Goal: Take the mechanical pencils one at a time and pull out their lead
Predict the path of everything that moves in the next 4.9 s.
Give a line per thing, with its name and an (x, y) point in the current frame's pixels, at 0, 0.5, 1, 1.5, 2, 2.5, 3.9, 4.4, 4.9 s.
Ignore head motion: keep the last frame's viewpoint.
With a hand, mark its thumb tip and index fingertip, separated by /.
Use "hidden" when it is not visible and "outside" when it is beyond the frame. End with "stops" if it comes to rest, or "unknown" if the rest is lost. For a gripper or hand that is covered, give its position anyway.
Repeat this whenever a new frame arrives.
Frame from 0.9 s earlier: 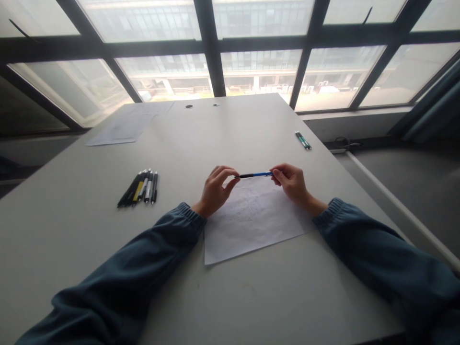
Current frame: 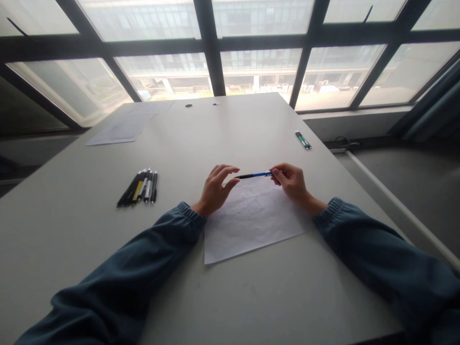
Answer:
thin pencil lead refill: hidden hidden hidden hidden hidden (241, 177) (255, 193) stops
left hand: (240, 180)/(240, 172) (240, 180)/(241, 172) (238, 179)/(241, 173) (237, 177)/(241, 175) (239, 178)/(240, 175) (238, 178)/(239, 178) (246, 191)/(247, 192) stops

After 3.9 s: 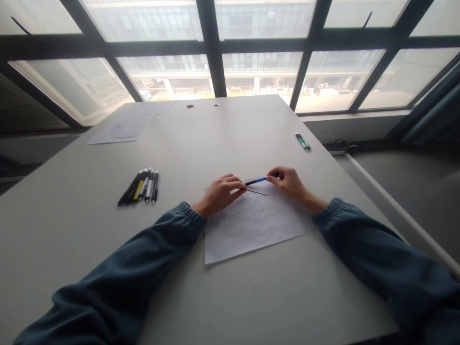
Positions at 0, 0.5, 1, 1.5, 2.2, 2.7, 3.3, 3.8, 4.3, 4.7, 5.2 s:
thin pencil lead refill: (256, 193) (256, 192) (255, 191) (258, 189) (264, 189) (264, 189) (264, 189) (264, 189) (264, 190) (262, 185) (260, 186)
left hand: (247, 191)/(248, 192) (244, 191)/(247, 192) (244, 190)/(245, 192) (243, 191)/(245, 192) (241, 180)/(240, 188) (243, 183)/(241, 188) stops
right hand: (266, 177)/(267, 177) (268, 177)/(266, 178) (260, 192)/(262, 193) (268, 189)/(268, 192) (277, 171)/(282, 182) (282, 165)/(283, 176) (281, 166)/(282, 176) (271, 185)/(271, 189) (269, 188)/(269, 192) stops

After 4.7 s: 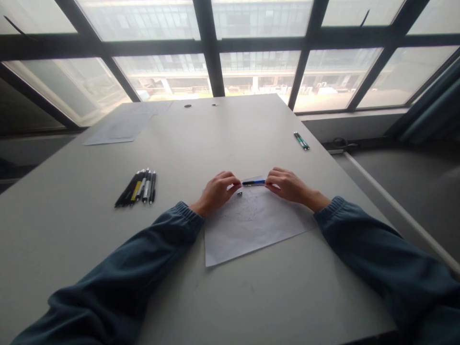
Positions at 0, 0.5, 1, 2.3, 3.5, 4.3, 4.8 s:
small metal pencil tip cone: (239, 195) (239, 195) (239, 195) hidden (241, 184) stops
left hand: (240, 185)/(240, 187) (242, 186)/(241, 187) (243, 185)/(242, 187) (241, 195)/(239, 191) (243, 186)/(245, 183) stops
right hand: (267, 184)/(269, 189) (265, 186)/(266, 189) (261, 185)/(264, 188) (266, 179)/(263, 183) (260, 186)/(260, 189) (258, 190)/(257, 192) (265, 177)/(261, 176)

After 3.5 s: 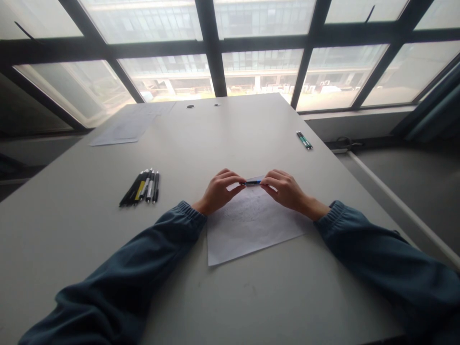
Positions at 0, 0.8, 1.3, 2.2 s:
blue and black mechanical pencil barrel: (259, 181) (259, 181) (262, 181) (275, 165)
thin pencil lead refill: (257, 184) (254, 187) (257, 187) (245, 167)
small metal pencil tip cone: (243, 184) (242, 187) (243, 187) (231, 173)
left hand: (245, 186)/(247, 183) (244, 189)/(247, 189) (244, 187)/(246, 188) (231, 174)/(233, 175)
right hand: (262, 186)/(262, 189) (260, 190)/(259, 193) (267, 177)/(263, 176) (278, 166)/(276, 167)

